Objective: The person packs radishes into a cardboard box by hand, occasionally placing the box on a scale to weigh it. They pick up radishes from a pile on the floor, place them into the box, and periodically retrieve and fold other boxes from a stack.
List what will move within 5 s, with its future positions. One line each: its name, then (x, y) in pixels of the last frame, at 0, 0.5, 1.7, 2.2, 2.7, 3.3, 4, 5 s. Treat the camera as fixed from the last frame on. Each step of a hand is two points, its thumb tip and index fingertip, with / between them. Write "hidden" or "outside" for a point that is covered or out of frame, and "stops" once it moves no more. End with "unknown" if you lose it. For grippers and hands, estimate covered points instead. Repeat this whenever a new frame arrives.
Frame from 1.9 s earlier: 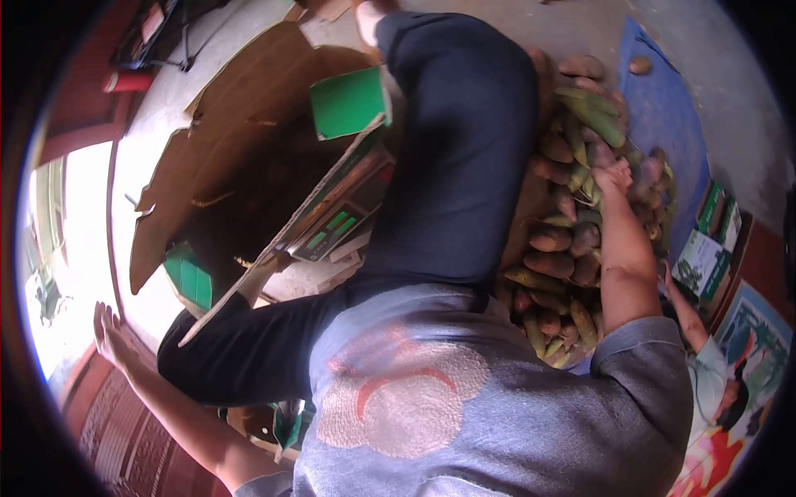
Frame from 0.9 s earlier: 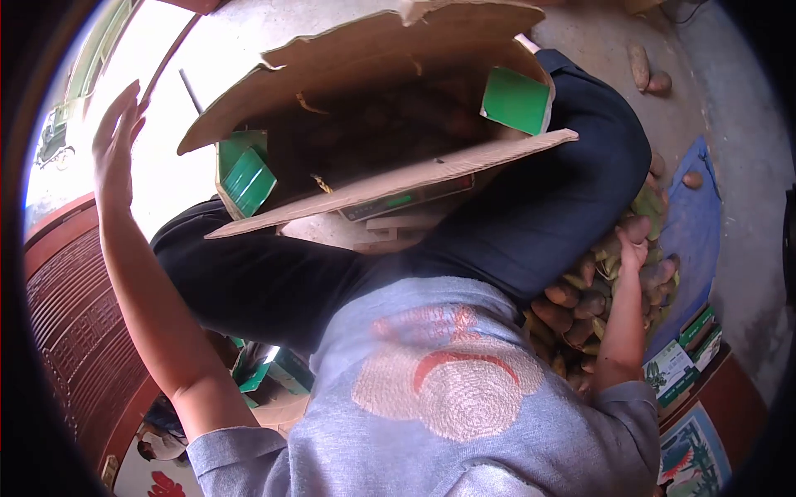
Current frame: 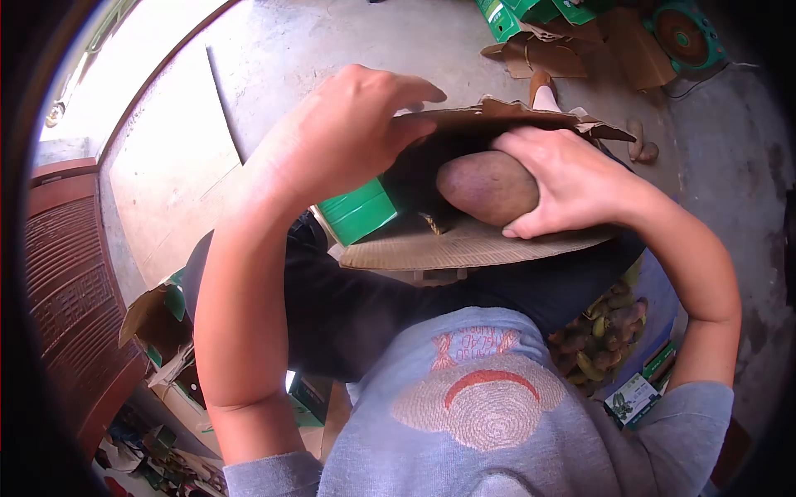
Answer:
long green radish: hidden hidden hidden (554, 323) (562, 310) (632, 283) (481, 167) (440, 149)
left hand: (420, 123)/(430, 100) (415, 127)/(423, 116) (438, 72)/(418, 64) (313, 21)/(330, 29) (279, 21)/(300, 26) (429, 38)/(427, 31) (419, 126)/(419, 110) (367, 57)/(369, 25)
right hand: (519, 219)/(510, 155) (426, 206)/(414, 188) (673, 243)/(674, 231) (558, 308)/(570, 310) (551, 311)/(552, 324) (630, 292)/(622, 293) (505, 187)/(514, 152) (653, 257)/(657, 246)

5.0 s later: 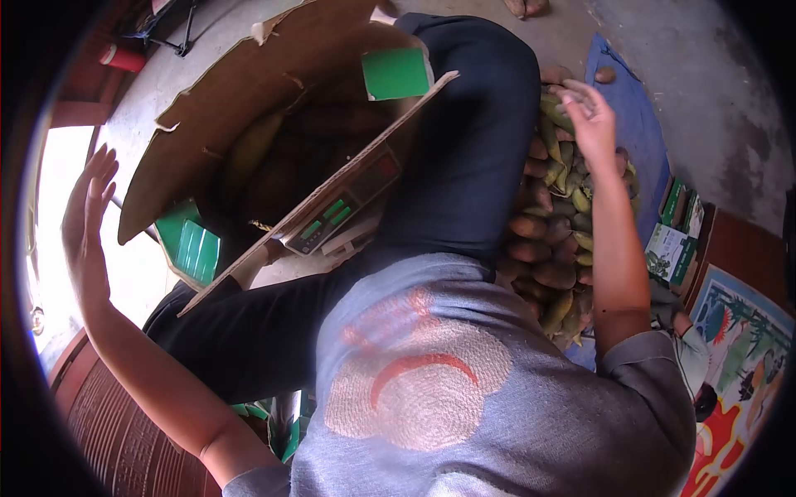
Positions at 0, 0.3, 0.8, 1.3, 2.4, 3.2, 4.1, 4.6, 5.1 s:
long purple radish: hidden hidden hidden hidden (292, 134) (342, 148) stops
left hand: (91, 194)/(99, 153) (70, 209)/(80, 179) (83, 245)/(85, 228) (76, 231)/(81, 211) (141, 189)/(143, 176) (145, 188)/(146, 171) (77, 208)/(89, 185) (71, 214)/(82, 198) (76, 160)/(92, 130)
right hand: (565, 96)/(564, 82) (500, 176)/(499, 166) (477, 223)/(476, 209) (489, 233)/(492, 207) (283, 162)/(244, 110) outside (526, 159)/(545, 149) (507, 150)/(526, 130) (563, 119)/(556, 123)

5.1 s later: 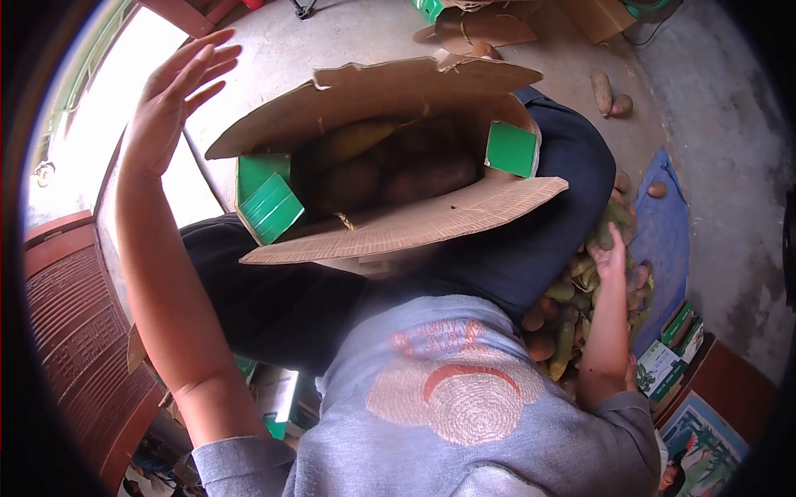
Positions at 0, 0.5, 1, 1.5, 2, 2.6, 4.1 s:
long tapered green radish: (611, 225) (676, 53) (424, 171) (414, 144) stops
left hand: (203, 52)/(227, 36) (207, 67)/(231, 41) (188, 71)/(203, 58) (203, 76)/(213, 63) (204, 87)/(221, 65) (220, 80)/(241, 64) (259, 128)/(264, 116)
right hand: (612, 224)/(605, 225) (693, 138)/(638, 70) (430, 188)/(427, 144) (600, 99)/(605, 68) (662, 182)/(669, 163) (578, 174)/(573, 134) (457, 228)/(450, 214)

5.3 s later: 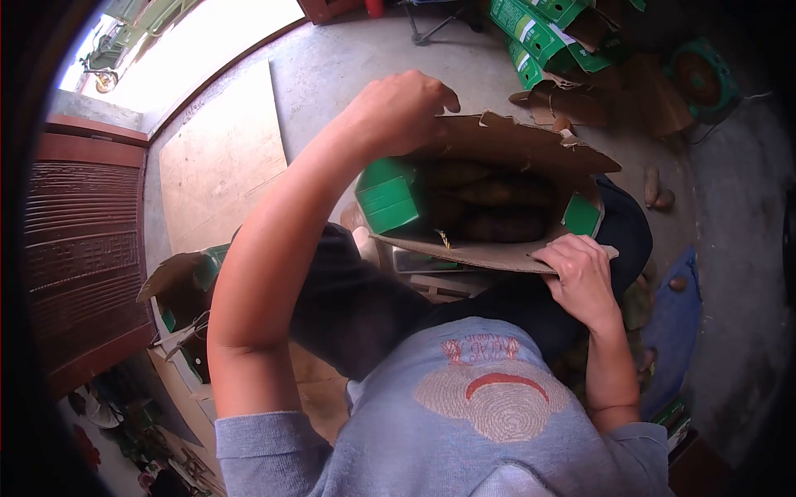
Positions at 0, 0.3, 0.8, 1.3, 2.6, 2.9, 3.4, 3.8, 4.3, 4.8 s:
open green cardboard radish box: (483, 196) (485, 200) (460, 120) (310, 108) (281, 406) (266, 409) (323, 384) hidden hidden hidden
long green radish: (454, 174) (454, 174) (434, 129) hidden hidden hidden hidden hidden hidden hidden
long purple radish: (500, 227) (500, 227) (503, 161) hidden hidden hidden hidden hidden hidden hidden
long tapered green radish: (500, 193) (500, 193) (491, 133) hidden hidden hidden hidden hidden hidden hidden
dark green and white radish box: hidden hidden hidden hidden hidden (624, 306) (624, 306) (608, 263) stops
left hand: (438, 126)/(446, 107) (455, 132)/(447, 119) (404, 56)/(384, 44) (203, 87)/(195, 82) (234, 429)/(228, 431) (220, 415)/(215, 414) (197, 341)/(189, 310) (433, 189)/(464, 131) (483, 130)/(481, 103) (450, 112)/(451, 93)
right hand: (552, 271)/(546, 258) (557, 268)/(553, 261) (562, 153)/(553, 150) (389, 38)/(392, 31) (310, 425)/(311, 423) (295, 429)/(295, 422) (679, 226)/(688, 211) (647, 283)/(657, 293) (646, 265)/(663, 260) (645, 259)/(661, 254)

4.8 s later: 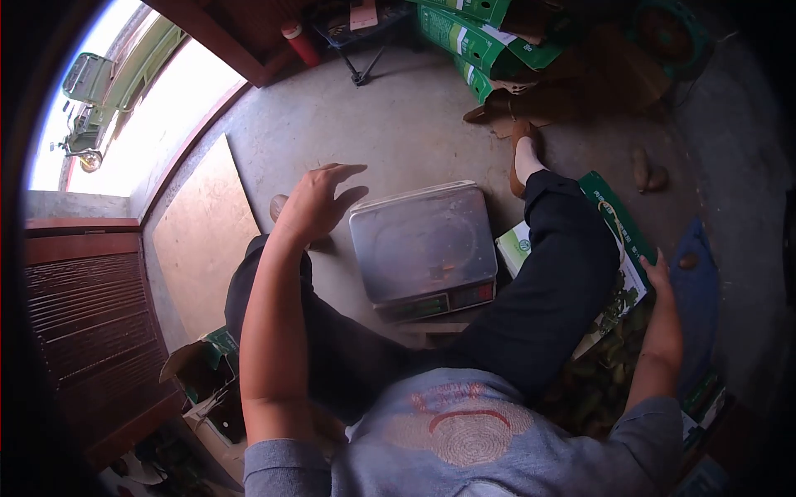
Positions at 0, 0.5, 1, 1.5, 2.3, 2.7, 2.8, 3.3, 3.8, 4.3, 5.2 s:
dark green and white radish box: (607, 263) (617, 255) (660, 237) (566, 66) (400, 267) (419, 270) (422, 265) (421, 270) (421, 270) (421, 270) (395, 286)
left hand: (364, 190)/(364, 166) (381, 157)/(381, 131) (348, 145)/(352, 120) (277, 135)/(258, 107) (294, 222)/(299, 208) (291, 223)/(291, 207) (292, 226)/(293, 208) (221, 256)/(215, 238) (368, 297)/(372, 289) (348, 308)/(330, 303) (267, 289)/(277, 253)
right hand: (641, 259)/(659, 247) (650, 276)/(656, 263) (717, 240)/(723, 230) (720, 127)/(711, 107) (541, 310)/(524, 303) (557, 332)/(560, 321) (613, 331)/(623, 313) (557, 401)/(553, 381) (552, 419)/(550, 396) (593, 349)/(616, 340) (377, 293)/(353, 263)

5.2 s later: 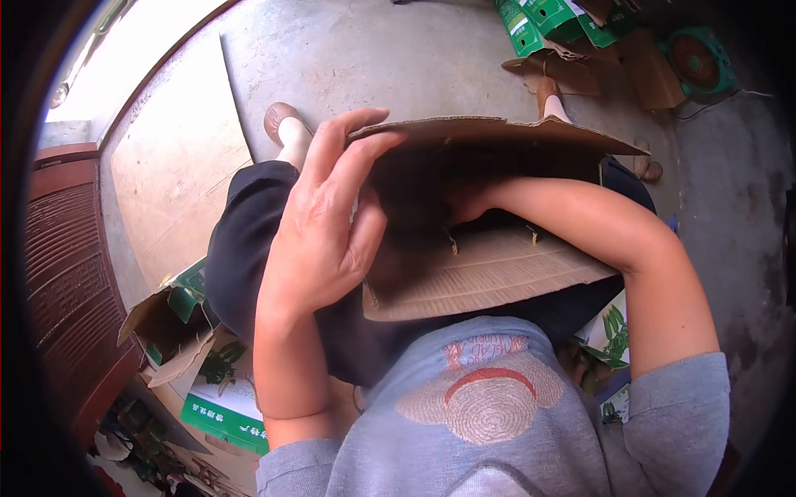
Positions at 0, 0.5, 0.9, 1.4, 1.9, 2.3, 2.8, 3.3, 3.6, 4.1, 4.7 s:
dark green and white radish box: (479, 217) (473, 228) (490, 212) (494, 195) (488, 194) (492, 199) (490, 197) (497, 199) (494, 200) stops
bright green and white radish box: (607, 329) (607, 329) (607, 329) (639, 306) (679, 319) (705, 225) (672, 147) (622, 136) stops
left hand: (355, 199)/(396, 140) (369, 200)/(408, 139) (381, 187)/(401, 130) (389, 192)/(416, 131) (381, 201)/(413, 141) (391, 199)/(415, 135) (416, 179)/(429, 113) (436, 171)/(435, 113) (413, 174)/(431, 116) (409, 174)/(422, 117) (409, 185)/(431, 126)
right hand: (440, 224)/(409, 185) (497, 220)/(468, 186) (683, 300)/(688, 303) (641, 350)/(635, 348) (692, 312)/(694, 308) (722, 234)/(723, 233) (688, 192)/(687, 188) (571, 257)/(570, 254) (539, 300)/(539, 297) (528, 314)/(529, 309) (533, 313)/(535, 307)

